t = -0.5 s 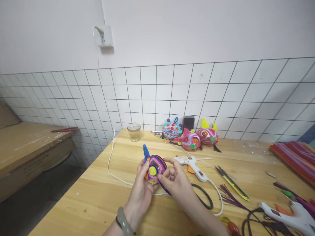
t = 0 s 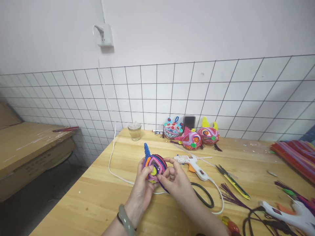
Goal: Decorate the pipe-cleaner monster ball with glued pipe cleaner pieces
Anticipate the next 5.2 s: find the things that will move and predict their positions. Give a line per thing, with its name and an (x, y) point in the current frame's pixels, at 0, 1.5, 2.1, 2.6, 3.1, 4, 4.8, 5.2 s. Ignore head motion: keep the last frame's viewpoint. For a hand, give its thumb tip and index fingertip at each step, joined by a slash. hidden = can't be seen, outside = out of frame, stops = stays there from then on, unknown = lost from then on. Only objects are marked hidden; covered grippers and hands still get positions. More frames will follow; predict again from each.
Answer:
multicolored monster ball with blue ears: (155, 168) (155, 164) (156, 164) (156, 162) (157, 162) (159, 165) stops
purple pipe cleaner: (164, 187) (156, 173) (176, 185) (158, 171) (160, 168) (171, 180) (173, 179) (176, 182)
left hand: (154, 166)/(150, 159) (151, 167)/(150, 154) (151, 172)/(149, 152) (153, 168)/(149, 153) (156, 167)/(148, 154) (156, 163)/(153, 158) (157, 163)/(153, 160) (155, 162)/(151, 161)
right hand: (157, 175)/(162, 162) (159, 180)/(160, 162) (159, 182)/(159, 164) (161, 173)/(167, 156) (160, 169)/(168, 156) (163, 164)/(170, 154) (164, 164)/(170, 154) (167, 161)/(170, 153)

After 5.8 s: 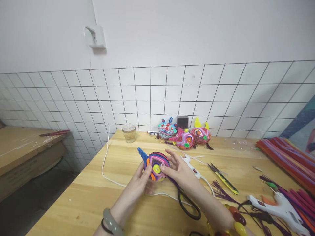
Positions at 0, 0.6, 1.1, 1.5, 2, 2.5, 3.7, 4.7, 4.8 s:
multicolored monster ball with blue ears: (157, 166) (155, 170) (146, 165) (129, 159) (129, 160) (134, 162) (138, 166) (140, 170) (140, 171)
large black scissors: (185, 199) (185, 199) (185, 199) (180, 195) (174, 190) (157, 195) (149, 189) (154, 189) (154, 189)
purple pipe cleaner: (174, 183) (159, 174) (165, 173) (146, 155) (146, 150) (151, 155) (162, 161) (154, 163) (157, 164)
left hand: (152, 164)/(153, 160) (154, 167)/(154, 164) (146, 161)/(146, 159) (130, 154)/(129, 154) (126, 153)/(129, 155) (132, 156)/(134, 156) (136, 159)/(140, 161) (142, 162)/(142, 167) (141, 162)/(141, 167)
right hand: (160, 165)/(164, 150) (154, 171)/(162, 153) (171, 155)/(173, 146) (188, 188)/(182, 184) (189, 195)/(178, 179) (162, 190)/(159, 172) (159, 186)/(156, 173) (165, 184)/(160, 173) (167, 184)/(160, 173)

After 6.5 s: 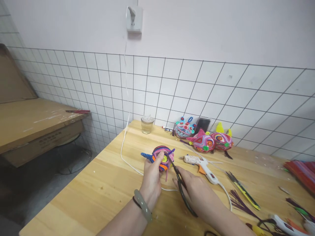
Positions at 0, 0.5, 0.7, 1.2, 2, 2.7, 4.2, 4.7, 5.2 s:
multicolored monster ball with blue ears: (162, 159) (161, 155) (168, 159) (173, 162) (180, 167) (178, 169) stops
large black scissors: (180, 181) (200, 199) (203, 207) (211, 215) stops
left hand: (164, 150)/(163, 154) (163, 149)/(162, 150) (170, 153)/(169, 155) (177, 156)/(174, 157) (184, 162)/(179, 158) (183, 164)/(178, 161) (180, 166)/(175, 158) (179, 162)/(175, 160) (175, 157)/(176, 160)
right hand: (178, 179)/(174, 169) (209, 204)/(199, 197) (196, 186)/(188, 175) (187, 175)/(176, 163) (185, 166)/(183, 155) (184, 168)/(180, 159) (182, 172)/(177, 158) (189, 166)/(178, 160) (184, 172)/(176, 160)

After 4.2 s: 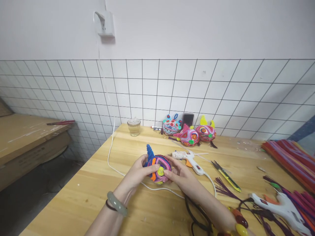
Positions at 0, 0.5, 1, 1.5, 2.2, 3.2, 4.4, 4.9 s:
multicolored monster ball with blue ears: (159, 169) (159, 169) (160, 169) (169, 152) (157, 161) (153, 159) (136, 149) (136, 149)
long pink pipe cleaner: (153, 167) (153, 167) (153, 167) (153, 167) (153, 167) (153, 167) (153, 167) (142, 169)
left hand: (161, 165)/(159, 158) (160, 161)/(159, 159) (156, 157)/(159, 159) (155, 154)/(159, 155) (153, 154)/(158, 154) (147, 153)/(153, 150) (129, 144)/(135, 140) (119, 143)/(138, 139)
right hand: (163, 170)/(161, 157) (168, 164)/(162, 159) (164, 170)/(160, 159) (178, 152)/(173, 155) (161, 171)/(158, 158) (199, 150)/(200, 155) (164, 167)/(161, 173) (152, 165)/(152, 170)

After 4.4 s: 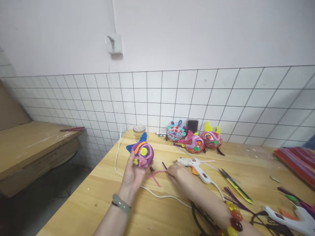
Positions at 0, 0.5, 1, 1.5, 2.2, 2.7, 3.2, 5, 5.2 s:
multicolored monster ball with blue ears: (142, 155) (143, 155) (141, 156) (143, 158) (145, 160) (140, 156) (135, 154) (140, 156) (140, 156)
long pink pipe cleaner: (158, 172) (153, 174) (155, 177) (163, 177) (172, 178) (177, 196) (173, 196) stops
left hand: (136, 150)/(141, 147) (127, 149)/(144, 145) (128, 149)/(143, 146) (131, 150)/(143, 147) (133, 150)/(146, 148) (131, 150)/(140, 147) (126, 149)/(132, 146) (133, 150)/(138, 147) (134, 150)/(138, 147)
right hand: (169, 174)/(167, 180) (158, 172)/(158, 176) (160, 172)/(160, 176) (171, 172)/(163, 174) (179, 180)/(174, 182) (182, 192)/(178, 202) (252, 149)/(247, 142) unknown

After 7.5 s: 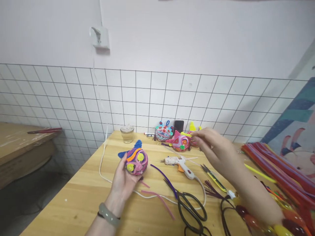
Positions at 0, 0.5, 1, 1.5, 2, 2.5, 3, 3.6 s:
multicolored monster ball with blue ears: (136, 161) (150, 170) (150, 171) (151, 172) (153, 173) (152, 172) (148, 170) (151, 169)
yellow pipe cleaner: (241, 164) (214, 164) (200, 175) (198, 177) (194, 173) (197, 177) (199, 178) (198, 187)
left hand: (130, 155)/(135, 152) (143, 159)/(149, 157) (142, 163)/(147, 161) (143, 163)/(149, 160) (147, 163)/(152, 161) (144, 163)/(151, 160) (139, 161)/(144, 158) (140, 160)/(152, 159)
right hand: (196, 140)/(191, 139) (179, 158)/(175, 161) (169, 164)/(166, 169) (167, 166)/(165, 170) (168, 163)/(166, 168) (166, 165)/(164, 169) (164, 165)/(164, 167) (150, 189)/(151, 160)

